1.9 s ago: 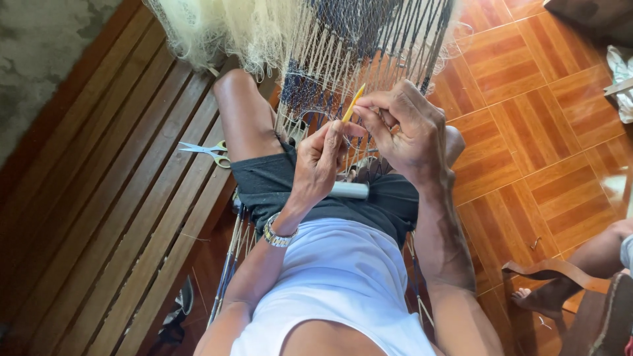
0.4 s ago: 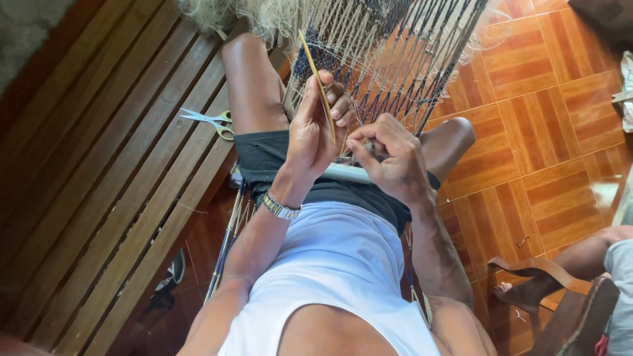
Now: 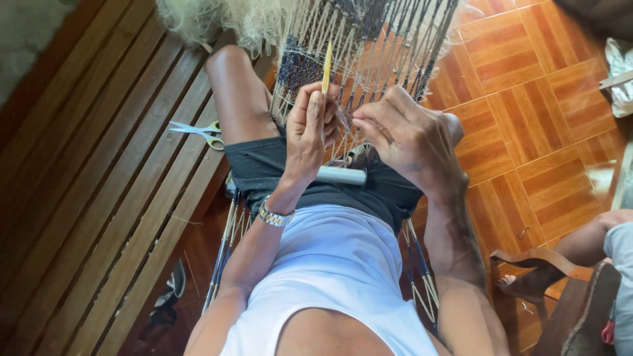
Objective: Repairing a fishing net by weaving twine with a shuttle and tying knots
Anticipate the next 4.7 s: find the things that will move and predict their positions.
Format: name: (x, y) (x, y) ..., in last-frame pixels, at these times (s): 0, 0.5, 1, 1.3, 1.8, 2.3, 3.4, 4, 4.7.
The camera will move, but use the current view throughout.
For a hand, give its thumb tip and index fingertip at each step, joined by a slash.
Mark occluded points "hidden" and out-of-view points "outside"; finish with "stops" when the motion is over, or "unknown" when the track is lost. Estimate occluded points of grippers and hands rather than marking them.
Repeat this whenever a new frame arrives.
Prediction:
yellow netting shuttle: (325, 84) (347, 93) (348, 104) (346, 107) (320, 93) (296, 93) (280, 110) (287, 114) (344, 101)
thin clear nylon twine: (351, 119) (355, 92) (356, 85) (353, 89) (346, 113) (318, 151) (319, 156) (317, 157) (338, 141)
left hand: (317, 98)/(339, 90) (340, 102)/(349, 93) (340, 111)/(347, 104) (341, 111)/(346, 112) (316, 100)/(319, 88) (294, 89)/(300, 66) (256, 92)/(275, 97) (260, 89)/(282, 95) (341, 108)/(359, 102)
right hand: (357, 118)/(357, 113) (356, 92)/(366, 87) (359, 81)/(364, 87) (357, 85)/(360, 91) (355, 112)/(354, 115) (321, 152)/(321, 147) (325, 158)/(322, 156) (321, 160)/(321, 158) (335, 142)/(336, 138)

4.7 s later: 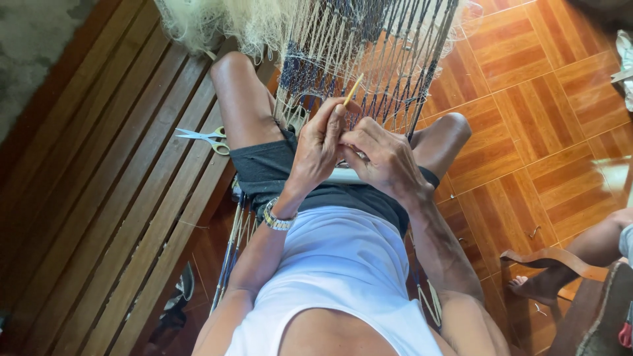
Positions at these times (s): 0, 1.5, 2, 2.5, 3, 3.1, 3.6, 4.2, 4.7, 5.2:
yellow netting shuttle: (345, 103) (312, 87) (299, 102) (334, 98) (349, 112) (349, 116) (340, 107) (326, 90) (348, 104) (349, 107)
thin clear nylon twine: (340, 142) (347, 131) (323, 157) (349, 135) (358, 99) (359, 99) (368, 94) (353, 122) (355, 92) (355, 95)
left hand: (343, 110)/(360, 103) (308, 93)/(324, 93) (290, 90)/(302, 86) (328, 103)/(353, 104) (341, 118)/(360, 130) (342, 120)/(361, 131) (333, 114)/(346, 131) (319, 100)/(329, 79) (341, 115)/(343, 109) (343, 118)/(346, 112)
right hand: (337, 144)/(338, 140) (355, 128)/(353, 130) (324, 159)/(322, 158) (357, 135)/(353, 134) (361, 95)/(363, 97) (365, 93)/(365, 97) (372, 95)/(375, 92) (356, 121)/(357, 112) (356, 92)/(360, 89) (356, 89)/(364, 91)

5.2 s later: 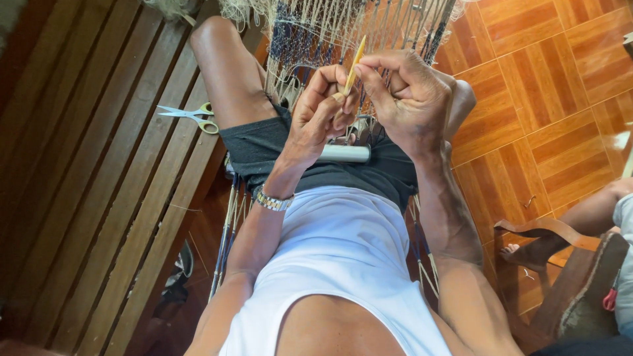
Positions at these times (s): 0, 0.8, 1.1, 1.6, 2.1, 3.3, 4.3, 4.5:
yellow netting shuttle: (350, 81) (338, 77) (334, 74) (323, 67) (337, 74) (289, 59) (298, 60) (298, 63)
thin clear nylon twine: (357, 66) (345, 64) (342, 60) (340, 69) (338, 64) (344, 119) (329, 138) (330, 141)
left hand: (343, 94)/(347, 86) (333, 84)/(339, 85) (329, 82)/(336, 83) (319, 76)/(323, 74) (333, 82)/(334, 83) (281, 59)/(294, 38) (286, 59)/(292, 44) (286, 60)/(288, 51)
right hand: (358, 60)/(367, 62) (348, 59)/(356, 65) (346, 57)/(352, 59) (345, 62)/(352, 65) (341, 62)/(350, 63) (350, 118)/(351, 119) (335, 140)/(333, 140) (335, 143)/(333, 143)

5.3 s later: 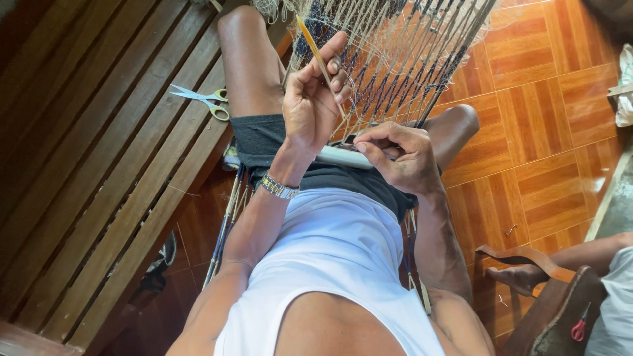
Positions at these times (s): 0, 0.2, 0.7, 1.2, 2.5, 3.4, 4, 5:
yellow netting shuttle: (321, 65) (322, 65) (321, 61) (321, 60) (317, 60) (369, 85) (380, 92) (384, 99)
thin clear nylon twine: (355, 142) (353, 142) (356, 139) (353, 137) (348, 140) (366, 123) (393, 95) (396, 86)
left hand: (312, 64)/(339, 38) (321, 60)/(333, 53) (315, 59)/(332, 35) (320, 63)/(329, 31) (317, 62)/(323, 28) (360, 90)/(377, 96) (370, 98)/(380, 113) (378, 102)/(386, 136)
right hand: (360, 144)/(360, 145) (359, 143)/(358, 144) (362, 140)/(361, 142) (359, 139)/(358, 139) (355, 141)/(351, 140) (370, 120)/(368, 118) (396, 97)/(396, 92) (399, 82)/(406, 93)

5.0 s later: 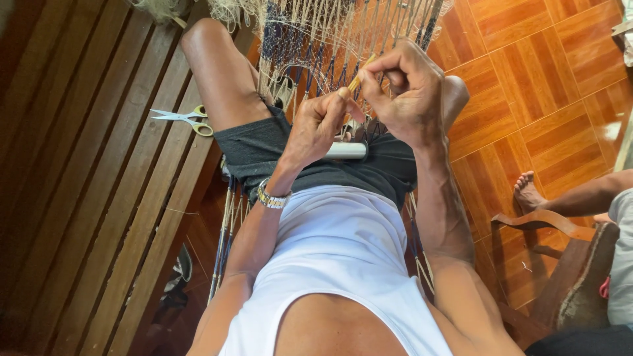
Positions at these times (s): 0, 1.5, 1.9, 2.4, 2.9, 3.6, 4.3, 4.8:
yellow netting shuttle: (352, 87) (339, 79) (316, 72) (294, 67) (312, 70) (342, 78) (385, 68) (379, 73)
thin clear nylon twine: (361, 72) (357, 65) (338, 101) (328, 115) (339, 102) (337, 93) (351, 93) (344, 98)
left hand: (345, 92)/(362, 124) (331, 87)/(348, 113) (313, 70)/(326, 70) (288, 63)/(299, 58) (310, 68)/(321, 75) (328, 79)/(343, 57) (348, 92)/(348, 116) (337, 92)/(343, 124)
right hand: (364, 68)/(372, 78) (359, 66)/(365, 71) (342, 104)/(344, 103) (331, 115)/(335, 121) (342, 109)/(338, 101) (336, 96)/(334, 90) (365, 85)/(353, 96) (370, 83)/(351, 99)

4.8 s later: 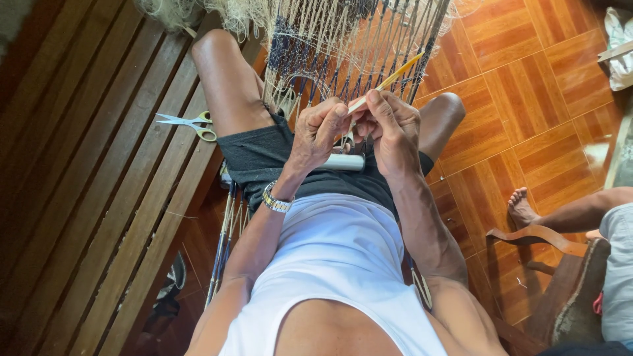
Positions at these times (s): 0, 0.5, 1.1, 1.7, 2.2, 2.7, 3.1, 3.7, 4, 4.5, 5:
yellow netting shuttle: (382, 86) (381, 84) (377, 84) (387, 80) (390, 78) (391, 78) (361, 91) (362, 84) (322, 65) (300, 62) (293, 64)
thin clear nylon twine: (347, 109) (350, 107) (343, 108) (353, 115) (356, 115) (356, 114) (340, 99) (348, 103) (336, 104) (327, 117) (325, 124)
left hand: (341, 103)/(346, 133) (347, 104)/(347, 131) (337, 102)/(340, 131) (350, 116)/(360, 131) (354, 116)/(365, 131) (353, 118)/(363, 131) (332, 96)/(345, 96) (346, 108)/(354, 111) (322, 89)/(334, 85) (309, 82)/(311, 66) (301, 81)/(304, 64)
right hand: (373, 95)/(354, 110) (376, 89)/(354, 104) (373, 88)/(349, 105) (392, 77)/(369, 95) (395, 77)/(372, 93) (393, 79)/(371, 94) (360, 91)/(347, 101) (359, 89)/(344, 94) (346, 110)/(339, 104) (333, 124)/(327, 118) (330, 126)/(324, 124)

